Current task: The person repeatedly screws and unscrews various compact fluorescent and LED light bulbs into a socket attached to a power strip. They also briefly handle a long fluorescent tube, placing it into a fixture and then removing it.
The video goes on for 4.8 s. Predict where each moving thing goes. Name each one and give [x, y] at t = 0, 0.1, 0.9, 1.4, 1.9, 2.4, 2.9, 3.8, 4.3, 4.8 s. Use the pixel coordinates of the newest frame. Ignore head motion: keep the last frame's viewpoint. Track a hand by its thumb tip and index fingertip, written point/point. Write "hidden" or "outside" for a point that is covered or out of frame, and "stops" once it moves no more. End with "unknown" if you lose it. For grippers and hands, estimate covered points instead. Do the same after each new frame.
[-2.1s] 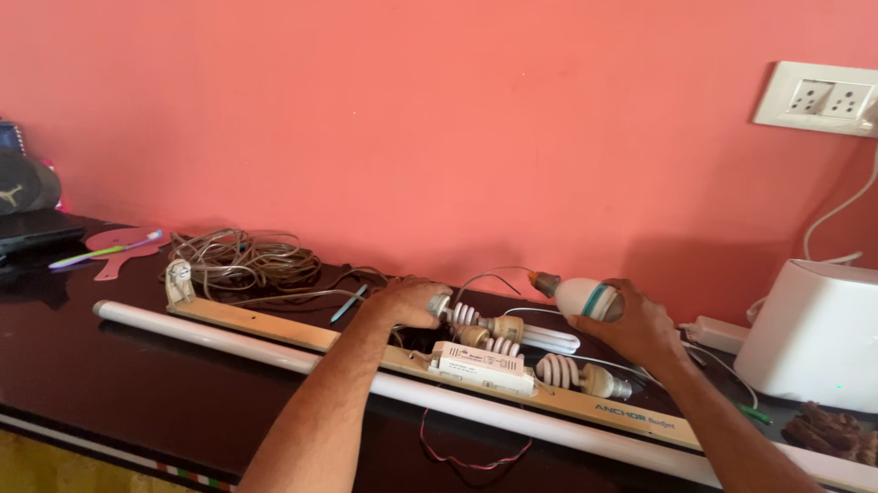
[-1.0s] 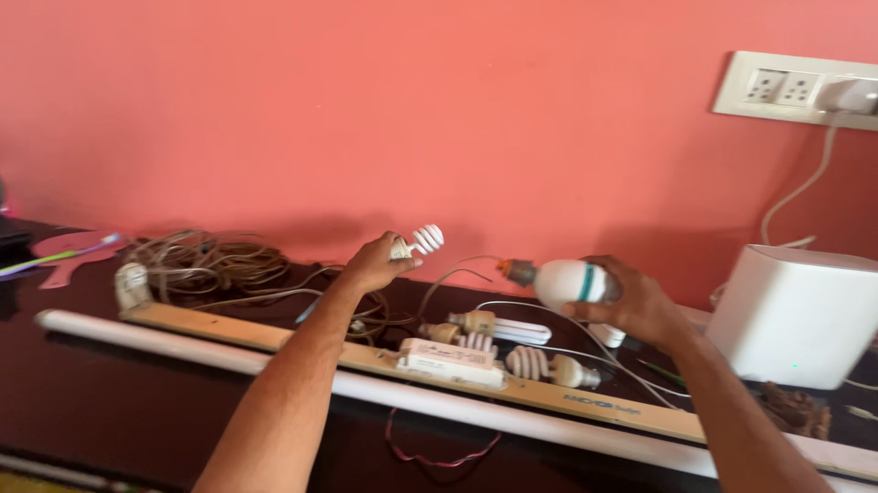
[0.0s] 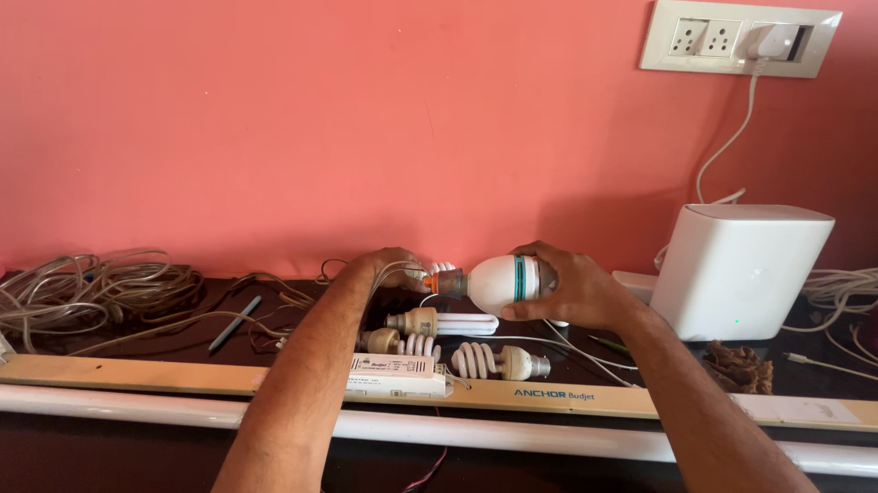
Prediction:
small white spiral CFL bulb: [435, 271] [436, 270] [429, 272] [430, 273] [424, 288] stops
large white LED bulb with teal band and clear dome: [509, 282] [509, 282] [507, 281] [507, 285] [497, 267] [495, 268] [485, 265] [475, 270] [479, 272] [496, 252]
gray and orange bulb socket with wire: [446, 283] [446, 284] [444, 284] [444, 288] [433, 261] [427, 264] [417, 272] [420, 279] [425, 278] [434, 278]
left hand: [424, 286]/[421, 276] [425, 286]/[421, 277] [422, 284]/[420, 279] [412, 261]/[413, 260] [386, 209]/[389, 196] [429, 300]/[428, 247] [431, 291]/[413, 262] [435, 303]/[427, 272] [435, 300]/[427, 265] [465, 303]/[446, 259]
right hand: [504, 320]/[519, 256] [505, 320]/[518, 255] [505, 320]/[518, 257] [504, 323]/[517, 259] [490, 308]/[510, 237] [485, 316]/[503, 236] [480, 303]/[511, 223] [505, 286]/[505, 230] [509, 260]/[508, 238] [497, 280]/[520, 220]

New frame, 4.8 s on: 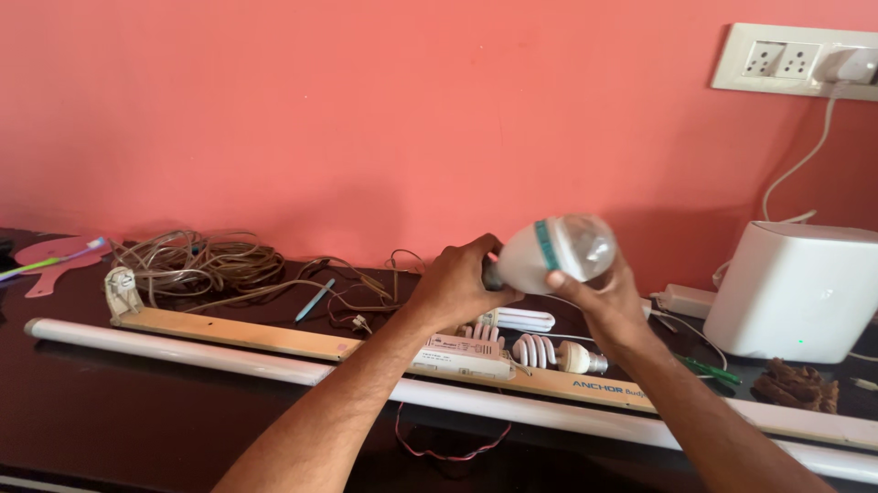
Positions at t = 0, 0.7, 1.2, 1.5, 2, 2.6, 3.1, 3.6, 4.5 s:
large white LED bulb with teal band and clear dome: [553, 255] [614, 228] [605, 230] [571, 243] [565, 245] [560, 245] [568, 242] [586, 235] [547, 274]
gray and orange bulb socket with wire: [491, 275] [542, 250] [530, 256] [503, 273] [500, 277] [502, 280] [502, 272] stops
left hand: [520, 301]/[503, 259] [499, 263]/[514, 255] [514, 294]/[518, 253] [527, 290]/[500, 272] [516, 294]/[497, 274] [517, 302]/[500, 288] [515, 293]/[496, 284] [490, 279]/[480, 268] [487, 280]/[479, 269]
right hand: [554, 280]/[577, 227] [635, 228]/[614, 212] [613, 230]/[621, 204] [569, 254]/[593, 211] [563, 256]/[585, 217] [561, 256]/[571, 221] [569, 253]/[595, 207] [566, 263]/[610, 203] [554, 306]/[550, 250]

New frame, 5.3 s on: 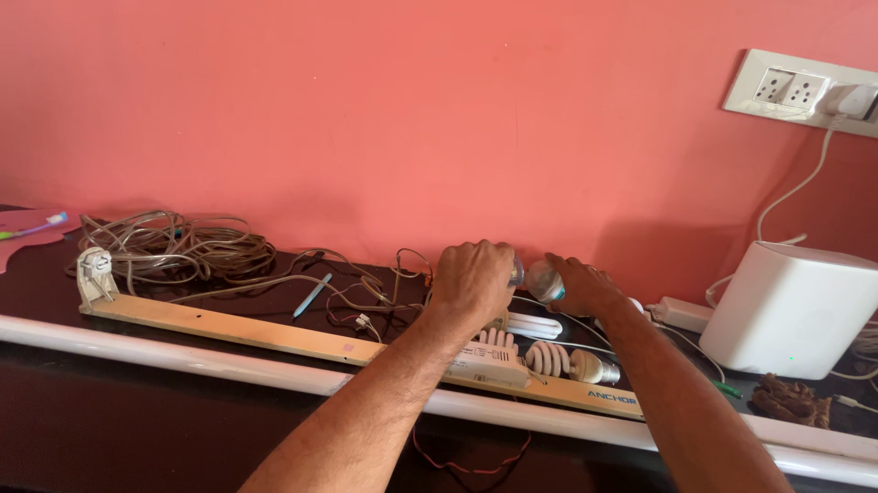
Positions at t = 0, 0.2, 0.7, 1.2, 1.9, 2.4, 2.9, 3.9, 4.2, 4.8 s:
large white LED bulb with teal band and clear dome: [546, 281] [550, 281] [588, 286] [619, 298] stops
gray and orange bulb socket with wire: [516, 271] [515, 270] [504, 267] [495, 262] [485, 274] [488, 270] [463, 247] [459, 253] [466, 252] [499, 257]
U-tube CFL bulb with cream base: [521, 325] [521, 325] [521, 325] [521, 325] [506, 311] [503, 314] [530, 282] [539, 255] [548, 254] [612, 237]
left hand: [500, 285]/[492, 271] [498, 281]/[490, 269] [490, 277]/[485, 265] [486, 284]/[480, 257] [466, 283]/[468, 267] [488, 292]/[480, 258] [474, 261]/[458, 245] [488, 258]/[486, 264] [496, 256]/[490, 264] [526, 273]/[510, 265]
right hand: [551, 313]/[550, 254] [556, 313]/[555, 252] [550, 299]/[553, 271] [524, 333]/[517, 303] [507, 331]/[489, 295] [496, 328]/[488, 297] [511, 298]/[516, 263] [549, 260]/[553, 269] [539, 259]/[525, 275] [578, 239]/[573, 235]

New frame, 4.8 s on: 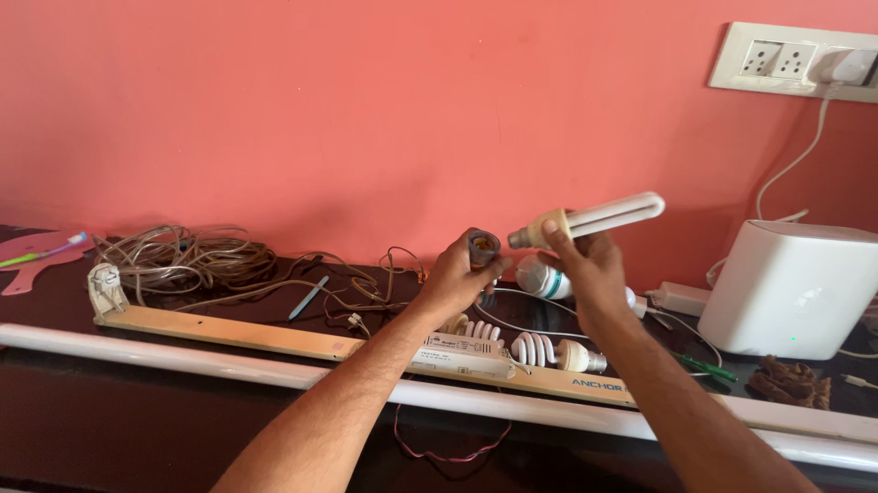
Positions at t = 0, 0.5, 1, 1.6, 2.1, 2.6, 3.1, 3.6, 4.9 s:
U-tube CFL bulb with cream base: [587, 222] [574, 224] [560, 243] [568, 232] [568, 230] [563, 230] [575, 223] [563, 229] [552, 228]
left hand: [508, 263]/[494, 256] [504, 270]/[491, 254] [515, 277]/[494, 253] [511, 278]/[491, 263] [504, 284]/[487, 275] [505, 280]/[486, 272] [519, 276]/[501, 260] [503, 274]/[481, 268] [485, 265]/[474, 262]
right hand: [552, 226]/[552, 222] [525, 253]/[538, 208] [517, 277]/[521, 225] [533, 259]/[534, 238] [533, 257]/[533, 237] [524, 261]/[528, 232] [538, 249]/[543, 225] [524, 255]/[527, 233] [504, 259]/[517, 227]

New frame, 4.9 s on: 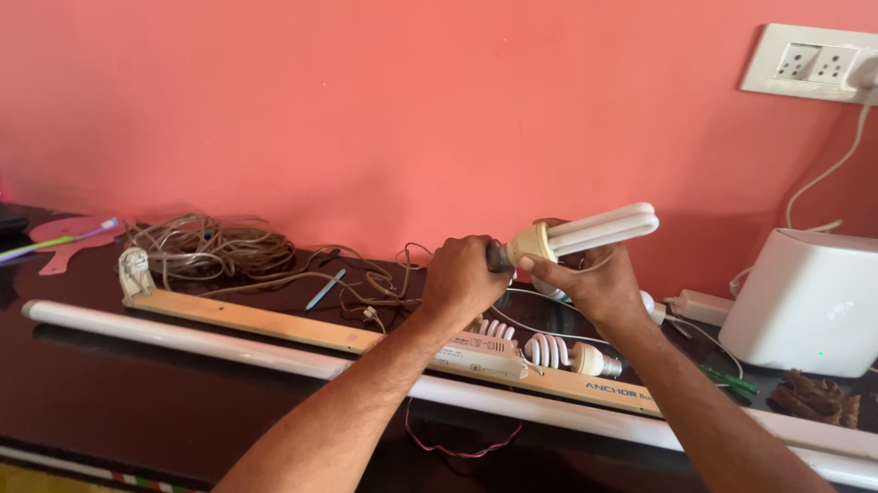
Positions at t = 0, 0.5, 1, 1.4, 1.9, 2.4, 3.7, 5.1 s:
gray and orange bulb socket with wire: [497, 256] [509, 267] [504, 273] [506, 268] [508, 269] [501, 272] [516, 255] [522, 255]
U-tube CFL bulb with cream base: [578, 234] [595, 233] [587, 242] [583, 232] [580, 228] [574, 236] [598, 222] [607, 226]
left hand: [506, 268]/[495, 266] [529, 292]/[513, 287] [518, 306]/[508, 300] [530, 287]/[513, 284] [525, 289]/[513, 284] [518, 299]/[506, 283] [545, 288]/[528, 244] [526, 267]/[526, 253]
right hand: [527, 264]/[542, 232] [548, 271]/[555, 231] [539, 286]/[543, 237] [528, 284]/[533, 227] [528, 263]/[543, 230] [522, 270]/[529, 240] [551, 238]/[553, 226] [565, 237]/[559, 233]

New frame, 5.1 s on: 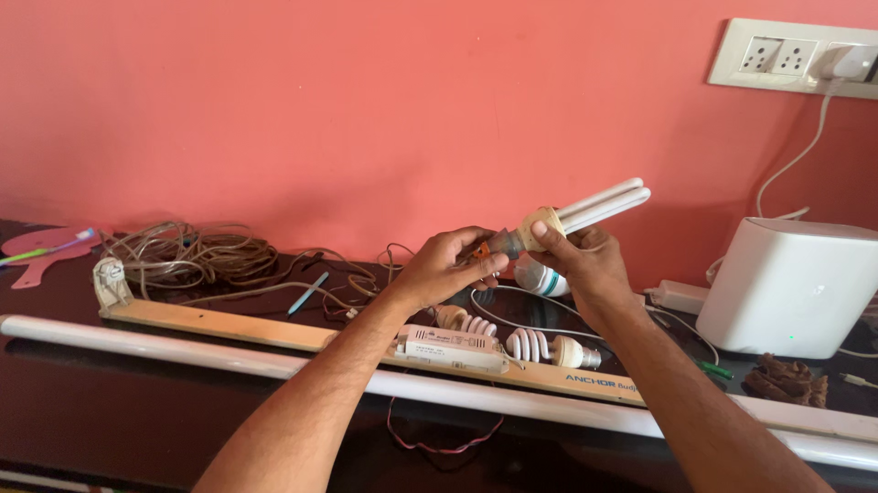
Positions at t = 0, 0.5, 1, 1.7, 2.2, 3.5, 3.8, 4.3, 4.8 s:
gray and orange bulb socket with wire: [499, 246] [485, 252] [467, 243] [452, 240] [446, 267] [437, 279] [435, 280] [435, 291] [422, 285]
U-tube CFL bulb with cream base: [580, 215] [559, 220] [537, 220] [518, 239] [502, 278] [490, 300] [489, 301] [488, 303] [475, 295]
left hand: [502, 259]/[504, 244] [506, 263]/[507, 244] [494, 255]/[487, 235] [472, 259]/[466, 226] [457, 291]/[459, 257] [449, 300]/[445, 274] [448, 302]/[444, 275] [448, 299]/[437, 284] [436, 296]/[426, 279]
right hand: [539, 228]/[535, 224] [530, 240]/[538, 206] [580, 201]/[576, 191] [536, 253]/[543, 227] [513, 295]/[519, 268] [520, 310]/[520, 298] [520, 308]/[518, 299] [522, 303]/[518, 300] [534, 286]/[529, 283]

